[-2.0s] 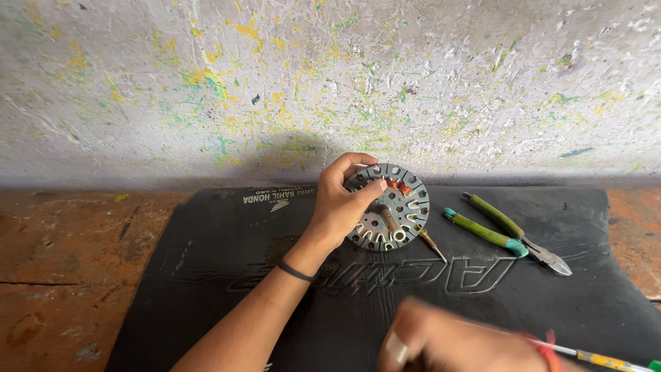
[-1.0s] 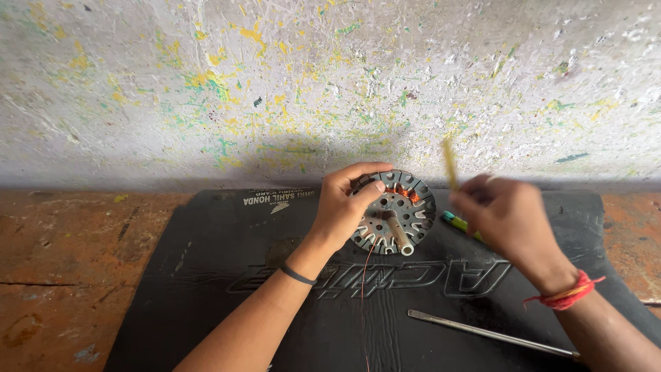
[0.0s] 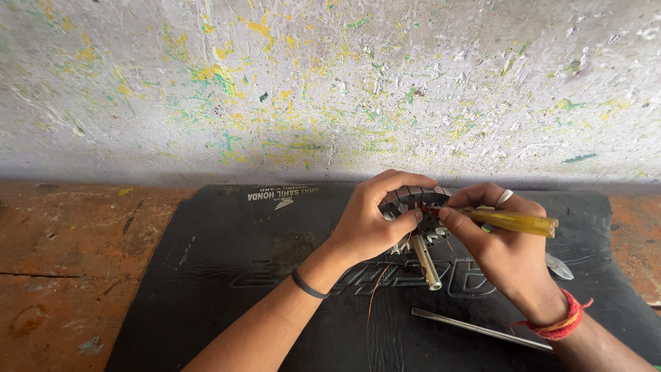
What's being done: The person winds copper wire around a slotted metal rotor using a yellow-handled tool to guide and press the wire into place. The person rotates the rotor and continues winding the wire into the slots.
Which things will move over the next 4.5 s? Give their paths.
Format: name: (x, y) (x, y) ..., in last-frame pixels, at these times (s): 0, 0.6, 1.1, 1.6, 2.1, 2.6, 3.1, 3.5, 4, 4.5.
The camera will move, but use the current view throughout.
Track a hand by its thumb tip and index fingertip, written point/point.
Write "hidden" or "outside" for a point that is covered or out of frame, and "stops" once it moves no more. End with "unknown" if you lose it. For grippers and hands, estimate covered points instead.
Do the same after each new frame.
slotted metal rotor with shaft: (414, 219) (414, 222) (413, 215) (403, 225) (390, 239) (399, 246) (409, 232) (407, 220) (388, 194) (412, 201)
yellow-handled tester screwdriver: (494, 218) (479, 229) (487, 197) (487, 226) (471, 228) (472, 231) (507, 179) (458, 236) (458, 230) (458, 230)
thin copper wire: (373, 293) (373, 293) (373, 293) (365, 270) (368, 309) (368, 312) (364, 300) (383, 298) (381, 285) (380, 280)
left hand: (418, 215)/(434, 184) (425, 213)/(432, 190) (410, 197)/(416, 174) (407, 218)/(411, 184) (375, 240)/(396, 205) (390, 253)/(408, 216) (404, 229)/(406, 201) (402, 188)/(399, 187) (380, 168)/(377, 165) (409, 193)/(407, 187)
right hand: (447, 212)/(452, 205) (437, 217)/(445, 218) (450, 188)/(453, 189) (442, 219)/(445, 211) (426, 238)/(425, 226) (425, 237)/(426, 229) (463, 200)/(464, 208) (454, 201)/(455, 208) (444, 208)/(445, 187) (420, 234)/(402, 207)

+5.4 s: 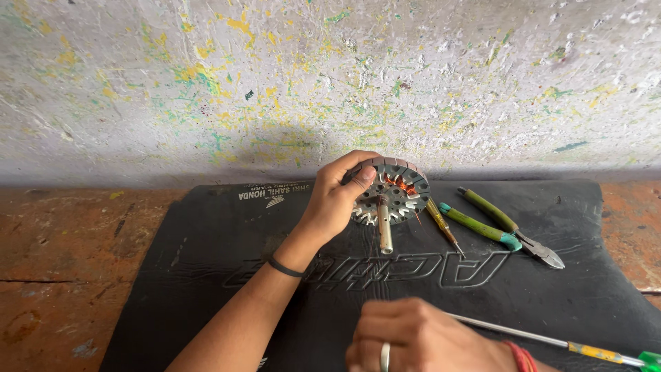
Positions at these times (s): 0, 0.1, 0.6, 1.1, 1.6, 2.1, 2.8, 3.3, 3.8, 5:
slotted metal rotor with shaft: (388, 192) (388, 192) (387, 190) (386, 193) (383, 189) (389, 193) (398, 199) (403, 205) (407, 215) (396, 202)
thin copper wire: (372, 258) (372, 258) (361, 287) (378, 280) (434, 266) (458, 273) (460, 265) (456, 268) (463, 273) (448, 306)
left hand: (375, 170)/(382, 161) (373, 169)/(379, 159) (379, 173)/(380, 155) (389, 183)/(379, 164) (382, 184)/(371, 165) (395, 194)/(381, 171) (407, 209)/(394, 185) (413, 215)/(400, 191) (418, 227)/(422, 197) (400, 211)/(396, 188)
right hand: outside/(376, 359) outside/(372, 365) (406, 239)/(378, 216) (399, 227)/(393, 216) (419, 202)/(418, 192) (434, 184)/(437, 176) (444, 180)/(444, 170) (443, 179)/(446, 172) (443, 179)/(445, 172) (410, 212)/(412, 204)

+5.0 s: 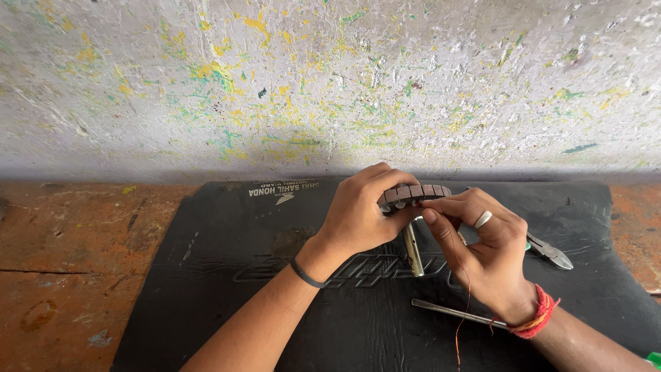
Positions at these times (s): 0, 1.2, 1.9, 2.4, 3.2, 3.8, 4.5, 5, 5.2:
slotted metal rotor with shaft: (414, 199) (412, 196) (404, 196) (403, 194) (394, 192) stops
yellow-handled tester screwdriver: (457, 227) (457, 227) (457, 227) (457, 227) (442, 217) (486, 200) (452, 226) (456, 224) (451, 226)
thin copper wire: (466, 305) (467, 301) (449, 305) (388, 269) (376, 245) stops
left hand: (417, 209)/(414, 186) (411, 204)/(408, 178) (412, 204)/(401, 174) (406, 195)/(403, 163) (394, 182)/(388, 164) (393, 186)/(393, 165) (402, 198)/(400, 174) stops
right hand: (429, 210)/(431, 202) (428, 214)/(426, 208) (410, 233)/(415, 231) (392, 336)/(390, 326) (439, 226)/(442, 206) (465, 206)/(497, 192) (433, 219)/(444, 210) (434, 219)/(441, 207) (429, 221)/(435, 207)

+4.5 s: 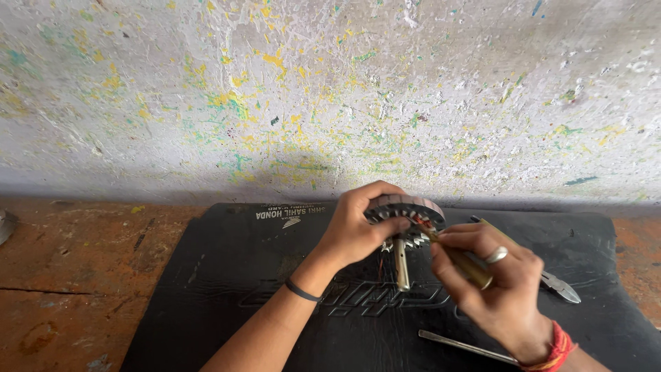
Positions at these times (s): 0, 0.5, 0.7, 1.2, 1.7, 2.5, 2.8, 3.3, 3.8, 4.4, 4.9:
slotted metal rotor with shaft: (404, 221) (402, 218) (402, 220) (406, 223) (396, 217) (415, 220) (410, 223) (402, 219) (409, 222) (418, 222) (420, 225)
yellow-handled tester screwdriver: (458, 255) (462, 254) (457, 256) (460, 252) (480, 245) hidden hidden (457, 287) stops
thin copper wire: (382, 271) (382, 271) (382, 271) (382, 271) (382, 271) (393, 276) (401, 315) (440, 300) (454, 320) (446, 312) (466, 294)
left hand: (409, 224)/(407, 200) (404, 220)/(402, 199) (408, 220)/(404, 199) (413, 222)/(410, 201) (399, 207)/(396, 191) (415, 215)/(425, 206) (412, 212)/(419, 201) (398, 201)/(403, 192) (414, 219)/(414, 200) (422, 228)/(415, 203) (429, 238)/(419, 212)
right hand: (440, 247)/(451, 239) (440, 247)/(447, 236) (436, 248)/(441, 236) (442, 246)/(445, 236) (456, 242)/(470, 245) (428, 266)/(406, 232) (423, 266)/(422, 255) (444, 254)/(449, 251) (455, 276)/(466, 283) (448, 256)/(450, 255) (469, 220)/(462, 211)

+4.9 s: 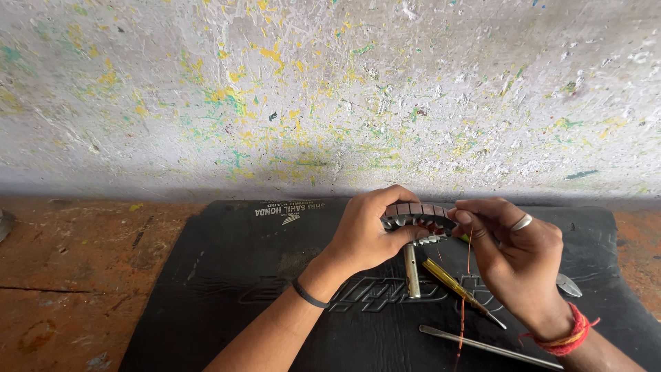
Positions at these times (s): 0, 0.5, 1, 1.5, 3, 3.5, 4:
slotted metal rotor with shaft: (418, 221) (423, 229) (433, 249) (414, 214) (409, 215) (408, 217) (388, 204)
thin copper wire: (465, 289) (466, 291) (460, 303) (448, 303) (437, 315) (437, 339) (400, 354)
left hand: (428, 234)/(417, 208) (434, 243)/(432, 215) (433, 259)/(443, 239) (423, 226)/(419, 199) (413, 226)/(410, 198) (414, 222)/(407, 190) (392, 200)/(386, 183)
right hand: (467, 216)/(461, 207) (472, 207)/(469, 200) (461, 215)/(462, 211) (431, 240)/(432, 230) (421, 251)/(419, 244) (414, 275)/(415, 270) (389, 326)/(393, 325)

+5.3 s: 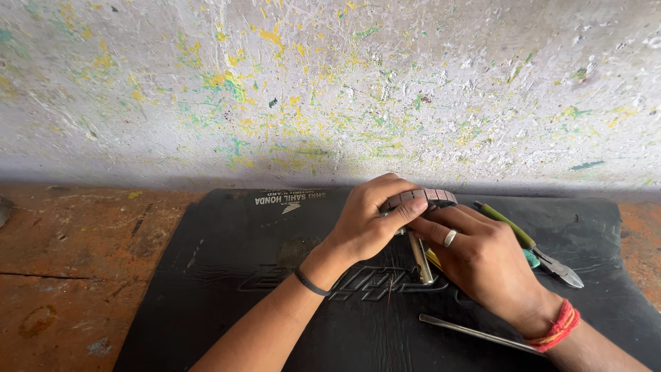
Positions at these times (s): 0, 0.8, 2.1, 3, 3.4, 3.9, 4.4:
slotted metal rotor with shaft: (418, 207) (406, 204) (404, 204) (425, 223) (418, 208) (416, 208) (408, 206)
thin copper wire: (390, 289) (385, 297) (422, 297) (472, 285) (456, 287) (451, 293) (433, 295)
left hand: (424, 203)/(422, 194) (401, 181)/(400, 188) (417, 204)/(415, 187) (436, 236)/(435, 209) (421, 219)/(430, 174) (418, 217)/(418, 191) (405, 210)/(407, 194)
right hand: (424, 244)/(411, 219) outside (439, 231)/(438, 223) (461, 205)/(460, 199) (444, 217)/(448, 212) (433, 224)/(436, 213) (422, 228)/(420, 215)

